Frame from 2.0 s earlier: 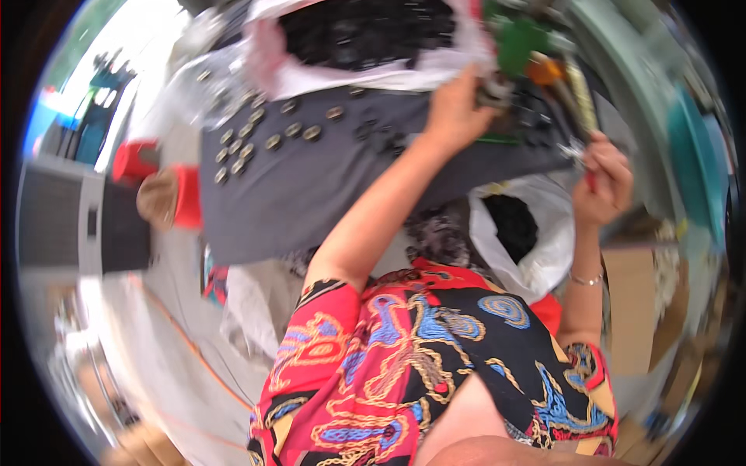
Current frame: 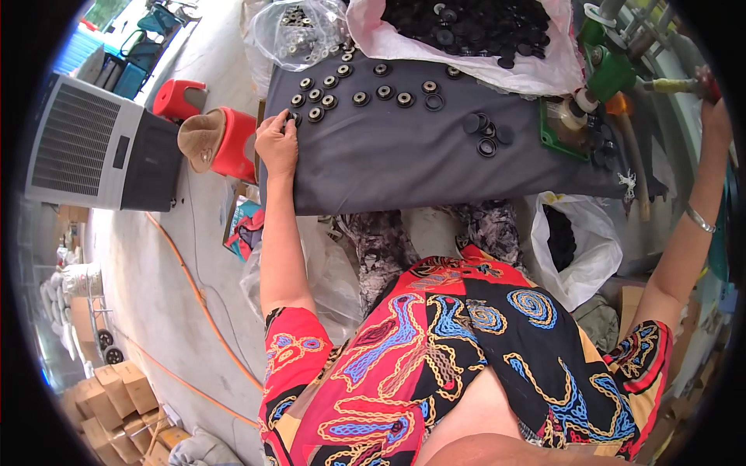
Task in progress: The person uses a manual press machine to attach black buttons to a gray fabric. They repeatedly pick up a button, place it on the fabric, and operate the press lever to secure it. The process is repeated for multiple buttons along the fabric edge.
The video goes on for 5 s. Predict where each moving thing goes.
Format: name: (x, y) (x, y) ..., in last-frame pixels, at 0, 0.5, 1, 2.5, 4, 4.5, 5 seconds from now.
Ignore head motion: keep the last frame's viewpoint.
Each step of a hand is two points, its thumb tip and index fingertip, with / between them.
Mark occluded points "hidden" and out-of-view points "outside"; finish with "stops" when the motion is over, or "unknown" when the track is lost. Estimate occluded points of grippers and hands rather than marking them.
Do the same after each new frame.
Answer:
press lever with red grip: hidden hidden (672, 83) (657, 128) hidden hidden (667, 88)
black plastic cap: (434, 101) (434, 101) (434, 101) (476, 108) (354, 120) (323, 112) (343, 108)
left hand: (289, 121)/(285, 110) (300, 121)/(295, 110) (300, 121)/(294, 111) (431, 103)/(436, 92) (351, 121)/(349, 104) (316, 117)/(314, 104) (339, 112)/(334, 100)

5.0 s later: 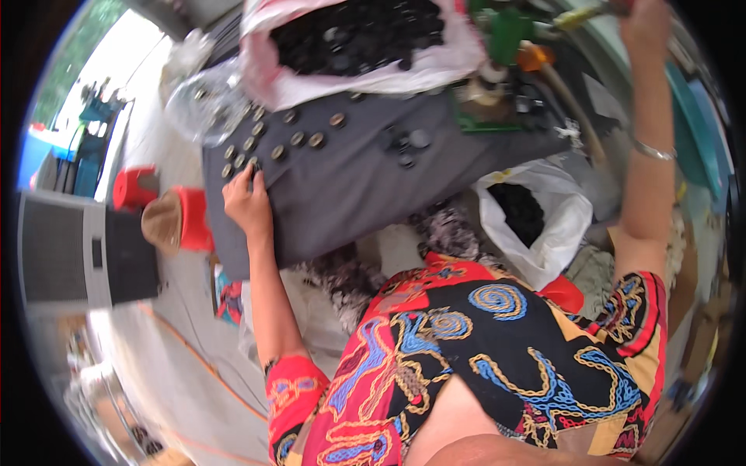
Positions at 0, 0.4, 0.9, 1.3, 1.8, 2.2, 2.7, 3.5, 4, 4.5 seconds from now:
press lever with red grip: (577, 17) (571, 19) (583, 37) (574, 79) (583, 29) (585, 29) (586, 28) (587, 26) (582, 24) (570, 80)
black button with metal center: (253, 171) (471, 98) (479, 85) hidden hidden hidden hidden hidden hidden hidden
black button with metal center: (227, 171) (227, 171) (227, 171) (227, 171) (227, 171) (226, 166) (230, 160) (292, 114) (486, 86) (479, 86)
black plastic cap: (253, 171) (465, 99) (473, 87) hidden hidden hidden hidden hidden hidden hidden
black plastic cap: hidden hidden hidden hidden (370, 141) (224, 168) (230, 160) (292, 115) (483, 87) (478, 87)
left hand: (269, 164)/(260, 155) (477, 109)/(465, 81) (487, 91)/(473, 64) (436, 112)/(438, 89) (379, 149)/(372, 126) (226, 168)/(216, 158) (234, 165)/(227, 155) (297, 126)/(282, 110) (486, 96)/(475, 64) (477, 97)/(466, 61)

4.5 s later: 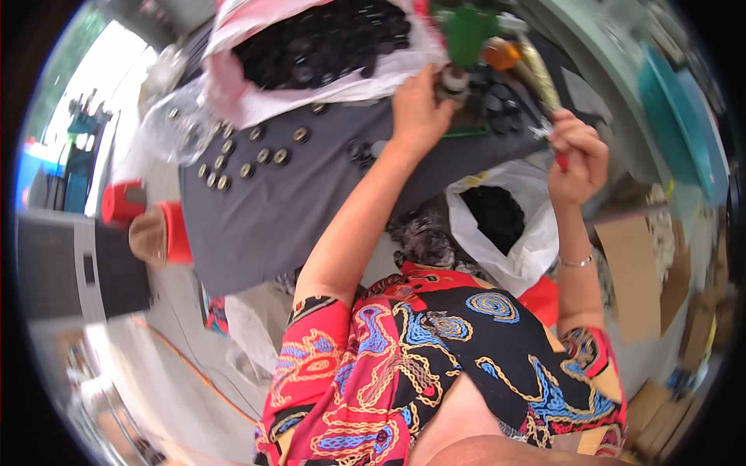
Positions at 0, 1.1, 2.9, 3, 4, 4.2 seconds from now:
press lever with red grip: (541, 79) (558, 18) (552, 21) (553, 22) (551, 47) (561, 28)
black button with metal center: (224, 183) (224, 183) (451, 91) (452, 91) hidden hidden
black plastic cap: (356, 149) (326, 172) (450, 91) (451, 91) hidden hidden
left hand: (448, 101)/(435, 65) (328, 176)/(325, 161) (454, 103)/(442, 74) (455, 100)/(442, 71) (369, 175)/(367, 161) (371, 174)/(371, 162)
right hand: (574, 142)/(569, 134) outside outside outside (608, 64)/(597, 46) (628, 16)/outside

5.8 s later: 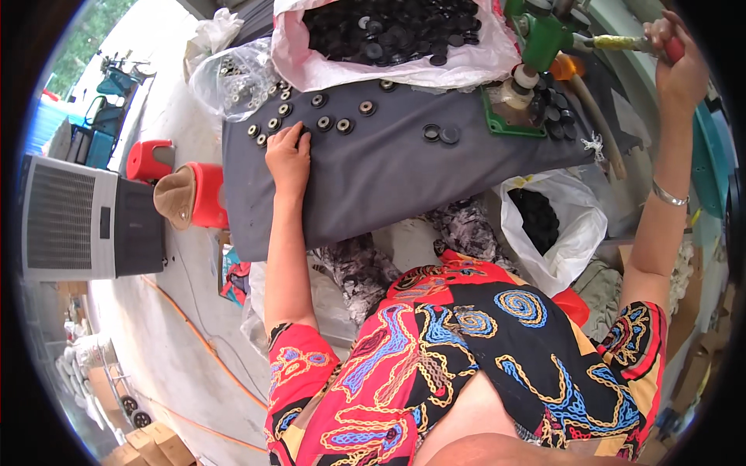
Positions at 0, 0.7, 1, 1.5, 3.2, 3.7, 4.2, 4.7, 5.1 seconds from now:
black button with metal center: (301, 130) (318, 125) (479, 102) (499, 85) hidden hidden hidden hidden hidden
black button with metal center: (325, 122) (325, 122) (325, 122) (325, 122) (325, 122) (319, 128) (320, 130) (510, 95) (505, 88)
black plastic cap: (301, 130) (317, 125) (474, 102) (494, 85) hidden hidden hidden hidden hidden
black plastic cap: (431, 132) (431, 132) (431, 132) (431, 132) (379, 152) (319, 128) (320, 130) (509, 95) (504, 88)
left hand: (306, 136)/(298, 124) (328, 131)/(318, 114) (490, 112)/(476, 80) (507, 93)/(489, 61) (375, 157)/(379, 141) (319, 133)/(314, 119) (322, 135)/(318, 120) (505, 108)/(497, 78) (507, 94)/(492, 65)

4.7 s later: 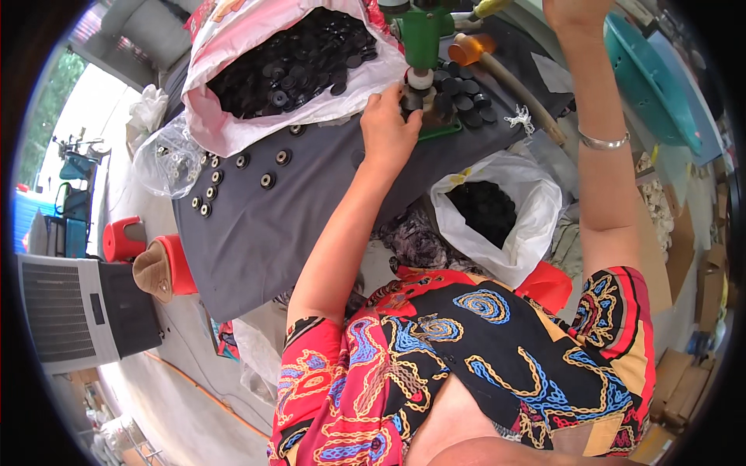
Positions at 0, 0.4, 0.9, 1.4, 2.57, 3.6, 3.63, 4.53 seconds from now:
press lever with red grip: (492, 6) (492, 17) (490, 64) (499, 9) (490, 8) (497, 47) (496, 40) (492, 7)
black button with metal center: (267, 179) (267, 179) (267, 179) (260, 178) (400, 100) hidden hidden hidden
black plastic cap: (358, 158) (358, 158) (354, 159) (260, 179) (400, 100) hidden hidden hidden
left hand: (414, 114)/(398, 87) (416, 98)/(394, 74) (353, 155)/(353, 140) (270, 178)/(263, 165) (406, 111)/(391, 88) (305, 106)/(306, 96) (293, 106)/(293, 97) (267, 147)/(260, 135)
right hand: outside outside (540, 110)/(530, 105) outside outside (557, 81)/(543, 72) (562, 57)/(544, 46) outside

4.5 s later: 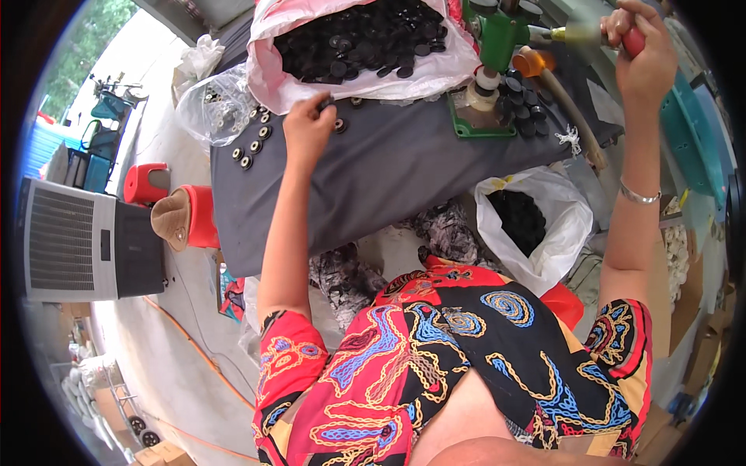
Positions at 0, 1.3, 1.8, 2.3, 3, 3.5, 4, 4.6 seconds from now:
black button with metal center: (339, 125) (339, 125) (339, 125) (339, 125) (341, 129) (339, 128) (336, 129) (472, 93)
black plastic cap: (324, 104) (294, 167) (304, 155) (291, 187) (341, 129) (339, 129) (336, 129) (472, 93)
black plastic cap: (317, 111) (323, 154) stops
left hand: (331, 110)/(325, 97) (299, 170)/(296, 154) (307, 162)/(302, 154) (288, 190)/(290, 180) (346, 128)/(340, 118) (340, 134)/(336, 120) (340, 135)/(335, 120) (475, 105)/(464, 73)

